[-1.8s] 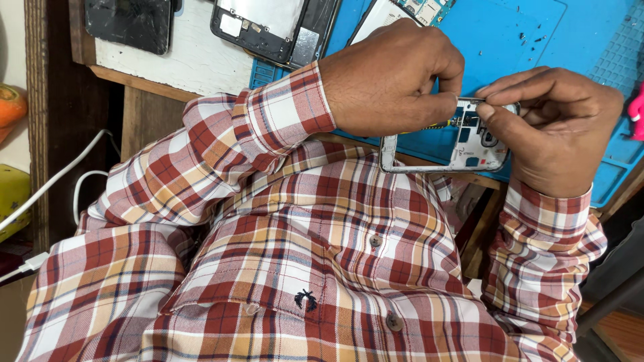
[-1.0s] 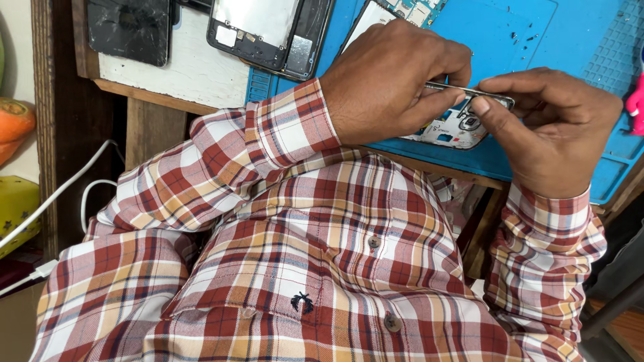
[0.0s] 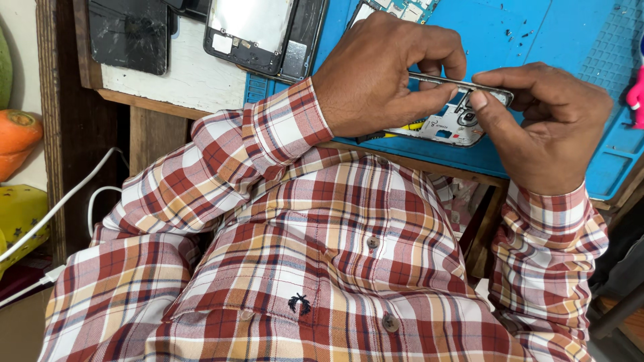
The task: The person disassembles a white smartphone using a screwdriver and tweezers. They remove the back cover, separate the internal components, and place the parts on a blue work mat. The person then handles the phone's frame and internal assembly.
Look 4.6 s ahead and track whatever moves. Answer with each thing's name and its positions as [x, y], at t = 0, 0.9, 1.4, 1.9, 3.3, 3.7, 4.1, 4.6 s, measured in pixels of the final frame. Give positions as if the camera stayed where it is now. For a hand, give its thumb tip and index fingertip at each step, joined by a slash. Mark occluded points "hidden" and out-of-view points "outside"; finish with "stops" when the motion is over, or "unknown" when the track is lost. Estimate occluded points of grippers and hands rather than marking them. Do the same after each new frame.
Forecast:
white phone frame: [445, 110] [448, 113] [453, 118] [448, 115] [449, 123] [448, 126] [451, 134] [449, 128]
left hand: [453, 90]/[444, 79] [454, 90]/[450, 79] [457, 97]/[444, 84] [454, 96]/[439, 86] [443, 107]/[437, 94] [440, 98]/[433, 85] [445, 110]/[440, 96] [452, 110]/[439, 95]
right hand: [475, 90]/[486, 77] [484, 91]/[492, 84] [479, 96]/[495, 91] [467, 98]/[478, 86] [460, 109]/[478, 96] [466, 107]/[479, 94] [466, 115]/[484, 105] [459, 112]/[476, 105]

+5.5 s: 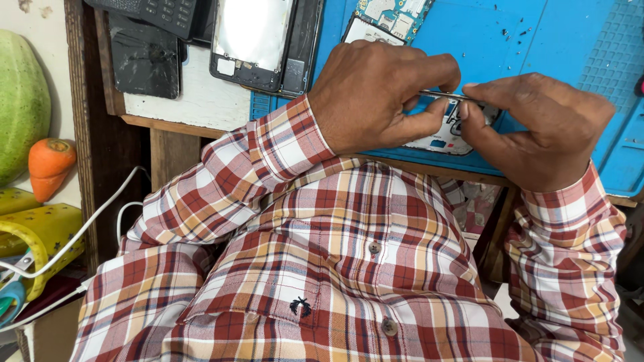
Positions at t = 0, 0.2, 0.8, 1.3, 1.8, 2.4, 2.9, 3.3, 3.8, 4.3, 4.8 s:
white phone frame: [447, 124] [447, 124] [445, 125] [442, 130] [434, 125] [459, 97] [470, 74] [497, 60] [510, 69] [497, 67] [462, 32]
left hand: [445, 102]/[445, 86] [451, 103]/[444, 86] [449, 103]/[438, 87] [446, 106]/[437, 89] [439, 97]/[433, 82] [440, 115]/[452, 107] [444, 105]/[463, 94] [471, 112]/[492, 80] [473, 114]/[501, 78] [468, 109]/[497, 87] [437, 12]/outside
right hand: [461, 102]/[477, 90] [461, 100]/[477, 94] [465, 96]/[478, 92] [460, 102]/[471, 96] [458, 98]/[468, 95] [492, 113]/[500, 115] [515, 103]/[549, 108] [539, 90]/[531, 84] [535, 86]/[534, 85] [523, 89]/[528, 85] [553, 48]/[560, 40]

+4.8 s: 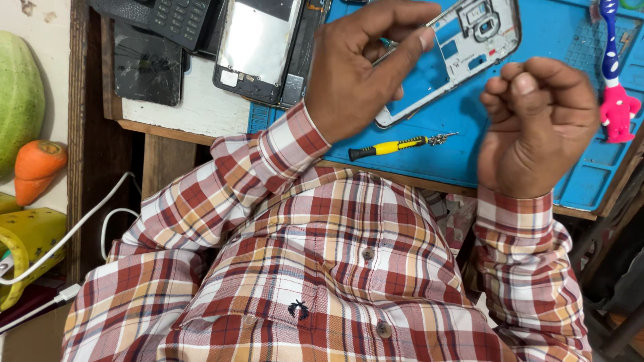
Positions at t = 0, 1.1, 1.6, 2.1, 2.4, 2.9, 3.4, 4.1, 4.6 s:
white phone frame: [448, 58] [440, 98] [440, 125] [439, 126] [435, 128] [430, 134] [424, 145] stops
left hand: [426, 40]/[436, 16] [427, 74]/[440, 55] [430, 88]/[442, 86] [431, 86]/[441, 87] [437, 96]/[441, 92] [441, 101]/[440, 94] [434, 115]/[430, 109] [430, 108]/[422, 104] [431, 113]/[421, 108]
right hand: [526, 76]/[532, 70] [509, 110]/[521, 98] [477, 113]/[477, 107] [478, 112]/[475, 113] [478, 111]/[473, 113] [466, 108]/[471, 109] [452, 118]/[459, 104] [453, 115]/[459, 107] [447, 119]/[463, 114]

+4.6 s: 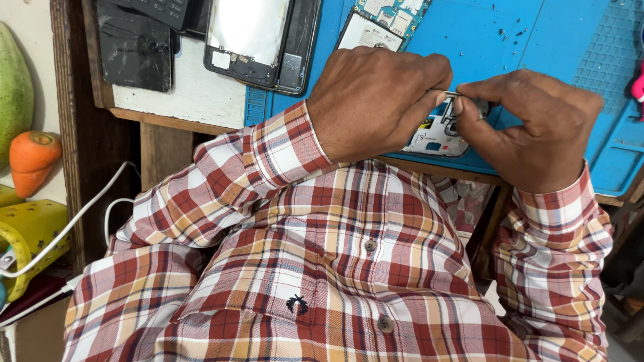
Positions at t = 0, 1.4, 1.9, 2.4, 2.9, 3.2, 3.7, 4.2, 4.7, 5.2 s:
white phone frame: [433, 127] [434, 124] [432, 122] [449, 105] [464, 115] [462, 128] [442, 129] [445, 128] [438, 133] [440, 121]
left hand: [440, 93]/[429, 87] [437, 95]/[435, 89] [431, 91]/[434, 86] [449, 88]/[453, 78] [457, 119]/[457, 98] [456, 106]/[448, 95] [442, 94]/[425, 96] [435, 96]/[443, 77] [450, 100]/[444, 94] [440, 84]/[443, 62]
right hand: [458, 99]/[474, 93] [456, 94]/[468, 87] [465, 96]/[475, 83] [480, 96]/[497, 73] [496, 108]/[513, 90] [490, 109]/[508, 79] [531, 84]/[490, 78] [541, 70]/[485, 79] [518, 85]/[475, 85] [541, 78]/[491, 57]

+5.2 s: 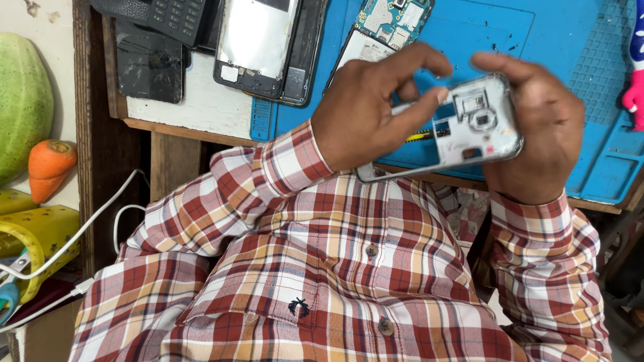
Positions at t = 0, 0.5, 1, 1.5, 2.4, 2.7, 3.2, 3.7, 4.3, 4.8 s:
white phone frame: [439, 131] [473, 132] [474, 131] [457, 133] [475, 109] [470, 98] [478, 91] [471, 89] [495, 106] [467, 113]
left hand: [438, 95]/[440, 74] [422, 70]/[449, 58] [438, 103]/[444, 86] [438, 101]/[438, 93] [460, 84]/[492, 28] [453, 75]/[485, 31] [472, 64]/[491, 23] [475, 54]/[492, 23] [442, 95]/[469, 71] [438, 86]/[437, 85]
right hand: [535, 89]/[487, 69] [507, 85]/[521, 52] [510, 96]/[526, 72] [493, 103]/[511, 79] [529, 89]/[553, 53] [520, 86]/[542, 55] unknown

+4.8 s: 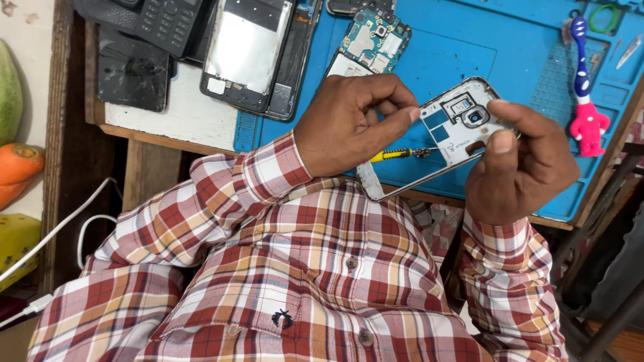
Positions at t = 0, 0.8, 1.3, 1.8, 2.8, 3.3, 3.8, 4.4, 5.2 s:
white phone frame: [436, 140] [429, 127] [473, 157] [512, 123] [533, 68] [523, 68] stops
yellow and black screwdriver: [389, 155] [389, 155] [389, 155] [389, 155] [395, 153] [374, 162] [441, 144] [416, 128] hidden
phone internal assembly with circuit board: [362, 58] [362, 58] [362, 58] [362, 58] [362, 58] [362, 58] [362, 58] [366, 74] [389, 102]
left hand: [410, 114]/[410, 112] [412, 102]/[402, 104] [444, 186]/[451, 166] [414, 141]/[387, 137] [378, 169]/[382, 149] [385, 176]/[375, 155] [378, 104]/[361, 37] [357, 74]/[352, 1] [359, 117]/[348, 54]
right hand: [510, 130]/[504, 109] [491, 124]/[498, 103] [500, 95]/[489, 80] [569, 83]/[562, 70] [588, 38]/[591, 28] [394, 174]/[396, 154] [463, 154]/[463, 140] [411, 140]/[425, 119] [407, 126]/[414, 108]

